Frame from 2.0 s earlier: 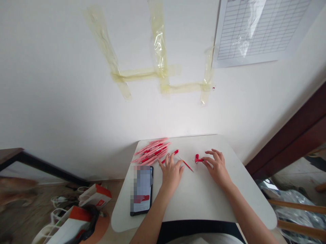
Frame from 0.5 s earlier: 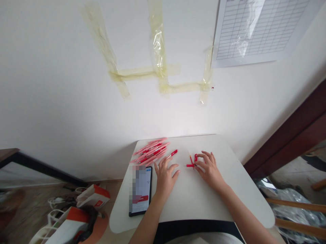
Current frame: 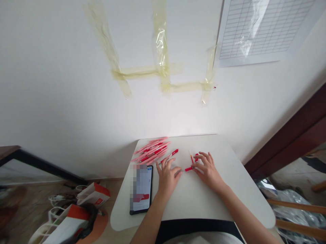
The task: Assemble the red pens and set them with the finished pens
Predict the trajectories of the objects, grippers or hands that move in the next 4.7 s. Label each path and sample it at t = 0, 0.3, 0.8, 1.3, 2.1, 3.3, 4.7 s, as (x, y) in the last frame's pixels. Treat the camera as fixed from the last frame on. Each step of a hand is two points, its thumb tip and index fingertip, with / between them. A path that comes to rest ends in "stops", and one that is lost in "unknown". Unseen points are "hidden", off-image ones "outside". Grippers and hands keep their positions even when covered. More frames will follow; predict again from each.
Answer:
red pen grip section with tip: (188, 169) (188, 168) (192, 164) (199, 159) (200, 158) (189, 162) (184, 163)
small metal spring: hidden (183, 170) (181, 169) (186, 160) (188, 158) hidden (188, 160)
left hand: (181, 172)/(182, 171) (181, 172)/(182, 171) (179, 171)/(180, 171) (183, 160)/(185, 162) (186, 156)/(189, 156) (181, 172)/(181, 163) (187, 170)/(183, 159)
right hand: (195, 168)/(192, 167) (195, 168)/(191, 166) (199, 164)/(196, 163) (204, 160)/(202, 158) (206, 159)/(204, 157) (193, 166)/(193, 165) (216, 155)/(215, 154)

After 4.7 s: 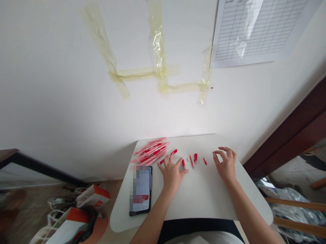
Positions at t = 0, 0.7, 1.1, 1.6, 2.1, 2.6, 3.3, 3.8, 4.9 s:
left hand: (186, 171)/(182, 159) (186, 171)/(182, 160) (186, 172)/(181, 159) (179, 178)/(179, 166) (179, 178)/(179, 166) (179, 178)/(179, 167) (183, 176)/(182, 164) (187, 172)/(187, 162) (201, 160)/(200, 161)
right hand: (215, 154)/(214, 154) (213, 155)/(212, 155) (213, 155)/(212, 155) (214, 159)/(212, 152) (214, 160)/(212, 151) (215, 159)/(212, 152) (205, 163)/(209, 163) (207, 162)/(209, 164) (210, 161)/(211, 161)

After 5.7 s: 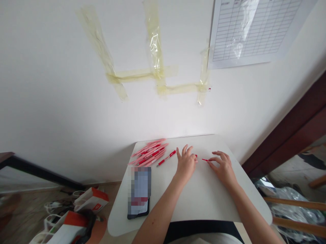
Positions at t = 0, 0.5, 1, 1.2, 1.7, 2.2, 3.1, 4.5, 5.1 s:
small red pen plunger: (205, 160) (198, 162) (192, 165) (192, 168) (192, 169) (191, 170) (192, 171) (204, 161) (204, 160)
left hand: (195, 160)/(196, 161) (178, 168)/(180, 169) (180, 169)/(182, 170) (181, 170)/(183, 170) (181, 170)/(183, 171) (183, 171)/(185, 171) (185, 172)/(188, 171) (190, 158)/(198, 154) (190, 156)/(193, 157)
right hand: (209, 161)/(210, 161) (202, 163)/(201, 163) (196, 167)/(194, 166) (196, 168)/(195, 168) (196, 169)/(194, 169) (195, 171)/(193, 170) (195, 172)/(192, 172) (205, 162)/(206, 163) (206, 162)/(206, 163)

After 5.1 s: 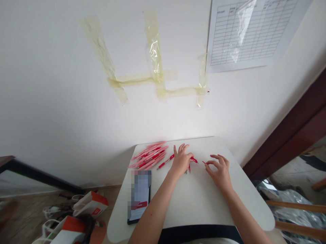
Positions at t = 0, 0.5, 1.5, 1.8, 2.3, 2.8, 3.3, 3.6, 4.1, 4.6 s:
pen barrel with red clip: (194, 160) (185, 165) (184, 171) (184, 171) (185, 171) (186, 170) (188, 171) (190, 169) (190, 172) (189, 173)
small red pen plunger: (204, 163) (202, 164) (196, 170) (195, 170) (196, 170) (192, 169) (194, 169) stops
left hand: (190, 159)/(193, 159) (184, 168)/(184, 165) (182, 173)/(183, 171) (181, 173)/(183, 171) (182, 173)/(184, 171) (183, 173)/(185, 171) (184, 174)/(186, 169) (184, 174)/(185, 169) (184, 176)/(186, 173) (184, 176)/(186, 173)
right hand: (206, 164)/(207, 165) (205, 166)/(205, 166) (200, 170)/(199, 171) (200, 170)/(198, 170) (198, 171)/(199, 168) (199, 171)/(199, 170) (199, 170)/(198, 167) (201, 169)/(200, 166) (200, 169)/(199, 166) (198, 171)/(198, 165)

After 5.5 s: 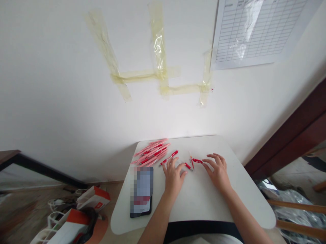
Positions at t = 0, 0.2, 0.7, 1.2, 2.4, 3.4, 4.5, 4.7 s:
right hand: (205, 164)/(203, 161) (208, 163)/(206, 161) (203, 163)/(207, 164) (203, 164)/(207, 163) (198, 170)/(195, 169) (198, 168)/(195, 167) (194, 160)/(193, 162) (195, 160)/(193, 160)

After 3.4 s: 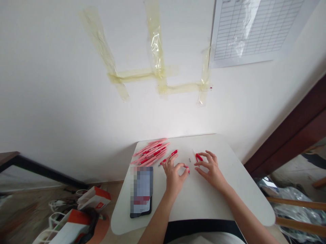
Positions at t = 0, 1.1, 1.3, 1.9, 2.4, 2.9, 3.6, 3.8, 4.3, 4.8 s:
right hand: (197, 167)/(195, 166) (193, 159)/(192, 161) (195, 159)/(193, 159) (193, 163)/(191, 163) (192, 164)/(190, 163) (194, 162)/(191, 161) (198, 159)/(200, 162) (197, 161)/(199, 162) (196, 161)/(194, 162) (198, 158)/(194, 157)

